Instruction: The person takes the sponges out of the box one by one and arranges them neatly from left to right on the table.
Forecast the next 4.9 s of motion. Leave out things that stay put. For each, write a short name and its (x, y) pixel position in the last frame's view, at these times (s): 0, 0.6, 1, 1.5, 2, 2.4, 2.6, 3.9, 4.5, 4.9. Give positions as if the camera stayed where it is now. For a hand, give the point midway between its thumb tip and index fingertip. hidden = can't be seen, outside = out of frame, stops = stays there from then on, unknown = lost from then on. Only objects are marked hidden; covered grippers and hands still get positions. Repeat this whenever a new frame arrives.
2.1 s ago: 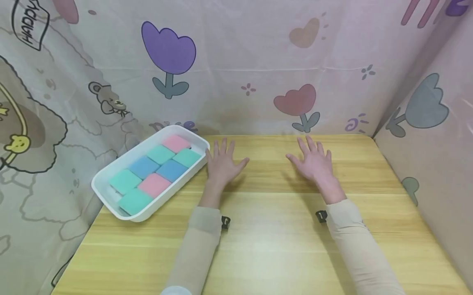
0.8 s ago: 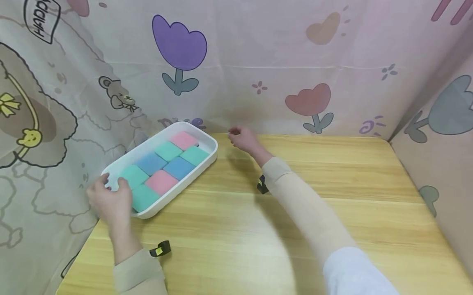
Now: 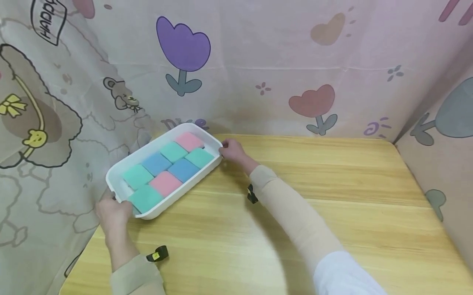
white plastic tray: (165, 170) (213, 165) (248, 158) (270, 149) stops
green sponge: (137, 176) (184, 161) (220, 149) (244, 138) (244, 138) (244, 137) (244, 137) (245, 137) (248, 137) (249, 136)
green sponge: (146, 198) (182, 186) (213, 172) (235, 158) stops
blue sponge: (156, 164) (204, 155) (239, 148) (261, 138) stops
left hand: (113, 202) (153, 178) (191, 159) (217, 144) (218, 143) (218, 140) (224, 136) (235, 128) (237, 130) (236, 133)
right hand: (215, 147) (260, 155) (296, 161) (319, 157) stops

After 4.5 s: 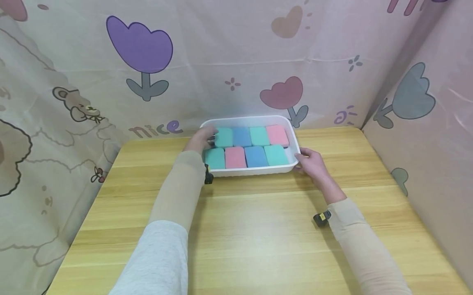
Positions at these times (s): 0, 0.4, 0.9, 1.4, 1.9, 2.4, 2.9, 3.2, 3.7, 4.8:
green sponge: (223, 137) (224, 136) (225, 136) (223, 132) (219, 126) (207, 131) (199, 147) (197, 159) (193, 178) (193, 199)
left hand: (211, 131) (211, 134) (211, 134) (208, 128) (204, 124) (191, 130) (182, 146) (181, 156) (176, 177) (178, 196)

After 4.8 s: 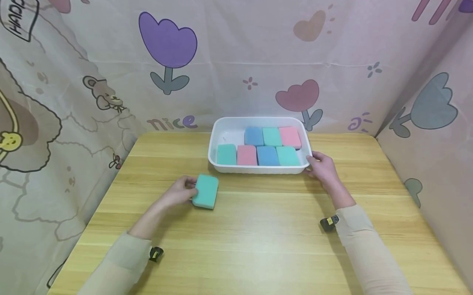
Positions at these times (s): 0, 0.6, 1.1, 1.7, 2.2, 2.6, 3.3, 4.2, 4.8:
left hand: (191, 188) (188, 189) (188, 191) (189, 155) (209, 137) (221, 145) (224, 151) (222, 147) (220, 141)

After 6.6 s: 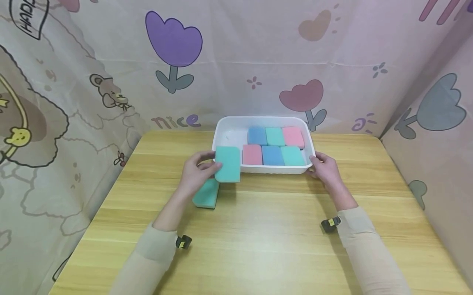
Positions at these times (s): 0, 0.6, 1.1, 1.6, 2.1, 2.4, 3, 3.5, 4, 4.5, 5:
green sponge: (228, 165) (232, 187) (234, 193) (233, 193) (234, 193) (234, 193) (228, 192) stops
left hand: (212, 159) (219, 180) (222, 184) (224, 186) (226, 192) (225, 194) (220, 194) (220, 186) (220, 143) (232, 121) (238, 123)

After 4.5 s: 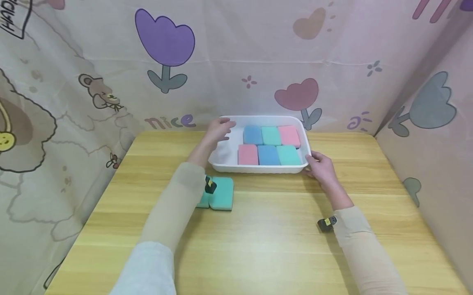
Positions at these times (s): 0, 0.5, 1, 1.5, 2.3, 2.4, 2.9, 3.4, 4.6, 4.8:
blue sponge: (253, 135) (253, 135) (253, 135) (254, 135) (254, 133) (254, 133) (253, 128) (255, 124) (249, 143) (249, 147)
left hand: (227, 120) (233, 122) (241, 127) (244, 129) (244, 129) (242, 129) (243, 123) (244, 117) (235, 135) (234, 141)

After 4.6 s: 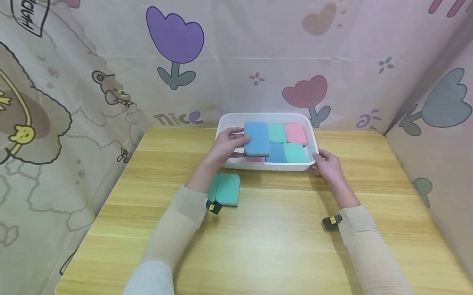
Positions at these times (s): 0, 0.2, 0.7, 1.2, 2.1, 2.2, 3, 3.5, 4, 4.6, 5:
blue sponge: (256, 139) (256, 143) (255, 162) (255, 178) (256, 190) (256, 190) (253, 190) (250, 190) stops
left hand: (242, 132) (241, 138) (240, 156) (243, 169) (249, 180) (249, 180) (245, 181) (244, 181) (243, 183) (245, 174) (239, 144)

